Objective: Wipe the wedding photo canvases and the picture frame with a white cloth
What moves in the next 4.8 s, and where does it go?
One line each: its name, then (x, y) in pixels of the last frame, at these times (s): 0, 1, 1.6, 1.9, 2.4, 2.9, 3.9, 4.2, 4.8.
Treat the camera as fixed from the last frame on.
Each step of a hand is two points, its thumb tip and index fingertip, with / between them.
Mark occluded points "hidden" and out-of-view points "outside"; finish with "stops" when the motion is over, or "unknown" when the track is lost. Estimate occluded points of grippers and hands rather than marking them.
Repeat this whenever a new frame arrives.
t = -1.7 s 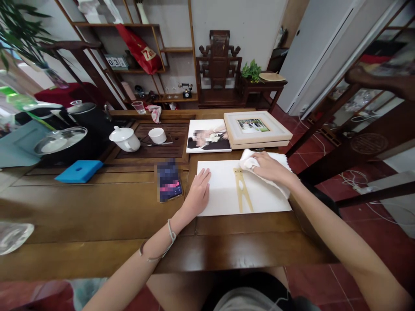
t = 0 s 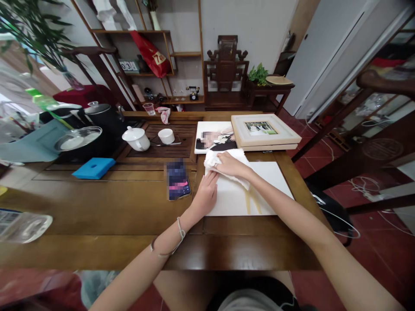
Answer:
white cloth: (226, 165) (242, 179) (251, 178) (251, 185) (253, 180) (269, 207) (278, 185) (278, 185) (272, 169)
right hand: (217, 164)/(216, 164) (228, 198)/(223, 174) (247, 196)/(233, 175) (248, 209)/(231, 184) (257, 199)/(237, 179) (284, 233)/(250, 205) (275, 204)/(255, 181) (273, 205)/(254, 182) (263, 182)/(250, 163)

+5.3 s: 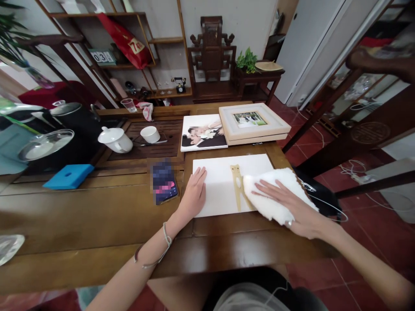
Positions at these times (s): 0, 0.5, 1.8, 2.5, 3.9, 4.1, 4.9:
white cloth: (278, 195) (268, 165) (281, 181) (277, 168) (227, 163) (231, 165) (236, 205)
right hand: (278, 220)/(255, 194) (262, 173)/(250, 157) (270, 173)/(262, 168) (263, 157)/(259, 156) (214, 162)/(210, 159) (220, 185)/(212, 168) (227, 236)/(211, 205)

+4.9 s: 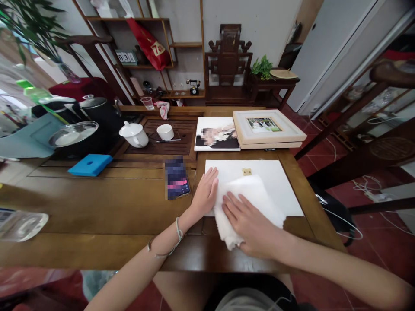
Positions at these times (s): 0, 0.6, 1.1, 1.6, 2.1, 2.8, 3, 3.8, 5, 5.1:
white cloth: (247, 208) (255, 197) (251, 167) (266, 207) (279, 182) (275, 168) (282, 184) (285, 178) (286, 197) (279, 183)
right hand: (236, 237)/(221, 206) (255, 226)/(232, 195) (250, 183)/(235, 162) (283, 241)/(244, 211) (282, 204)/(258, 179) (270, 184)/(254, 164) (281, 208)/(259, 180) (279, 197)/(261, 172) (282, 220)/(259, 190) (272, 201)/(255, 176)

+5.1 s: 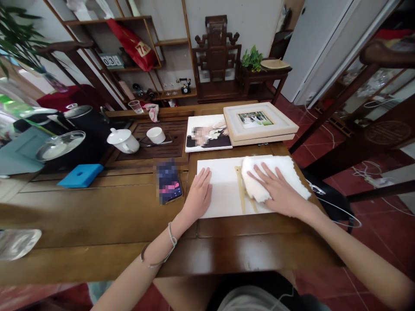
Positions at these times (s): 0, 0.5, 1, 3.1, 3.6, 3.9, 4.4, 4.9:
white cloth: (272, 178) (270, 203) (265, 167) hidden (298, 191) (283, 193) stops
large dark wedding canvas with white back: (243, 186) (243, 186) (243, 185) (282, 147) (233, 191) (194, 205) (191, 229) (200, 218)
left hand: (211, 184)/(214, 171) (211, 184)/(215, 171) (202, 181)/(201, 169) (228, 203)/(219, 192) (214, 219)/(207, 210) (179, 237)/(171, 226) (177, 266)/(178, 248) (187, 249)/(174, 235)
right hand: (267, 196)/(248, 172) (266, 229)/(240, 195) (254, 179)/(243, 159) unknown

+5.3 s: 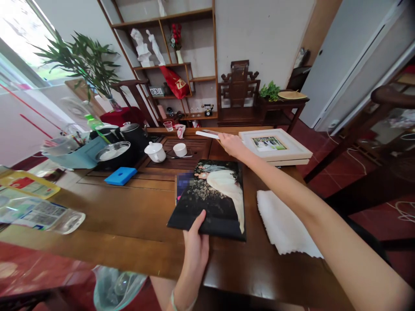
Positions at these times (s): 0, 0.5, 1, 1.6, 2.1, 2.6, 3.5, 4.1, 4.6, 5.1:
white cloth: (289, 223) (289, 223) (289, 223) (289, 223) (289, 223) (289, 223) (289, 223) (289, 223) (289, 223) (346, 198)
large dark wedding canvas with white back: (213, 195) (219, 160) (223, 158) (221, 164) (221, 165) (222, 166) stops
small white wedding canvas: (215, 136) (226, 121) (225, 132) (221, 144) (222, 147) stops
light wooden picture frame with green garden wedding photo: (270, 143) (270, 143) (270, 143) (270, 143) (270, 143) (270, 143) (270, 144) (284, 116) (229, 170) (235, 210)
left hand: (204, 210)/(192, 202) (216, 165)/(209, 160) (224, 164)/(222, 160) (227, 168)/(228, 170) (230, 164)/(227, 166) (226, 167)/(228, 168) (251, 153)/(247, 153) (251, 136)/(248, 137) (201, 196)/(194, 189) (201, 241)/(193, 226)
right hand: (222, 142)/(218, 139) (242, 129)/(233, 125) (228, 140)/(223, 137) (222, 153)/(217, 150) (222, 159)/(218, 154) (220, 163)/(220, 156) unknown

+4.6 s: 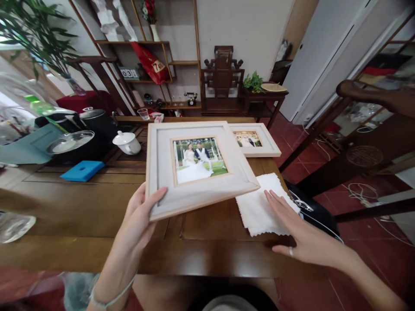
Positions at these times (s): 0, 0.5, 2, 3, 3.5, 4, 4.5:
white cloth: (266, 206) (310, 182) (264, 188) (259, 178) (264, 232) (252, 178) (257, 186)
light wooden picture frame with green garden wedding photo: (200, 159) (210, 199) (227, 199) stops
left hand: (172, 187)/(166, 180) (173, 233)/(167, 219) (200, 203)/(210, 186) (206, 203)/(208, 184) (201, 198)/(208, 184) (201, 198)/(208, 184) (197, 200)/(208, 184)
right hand: (275, 242)/(269, 198) (308, 192)/(314, 174) (271, 205)/(264, 185) (251, 191)/(242, 177) (272, 259)/(234, 230) (244, 196)/(229, 176) (249, 204)/(234, 179)

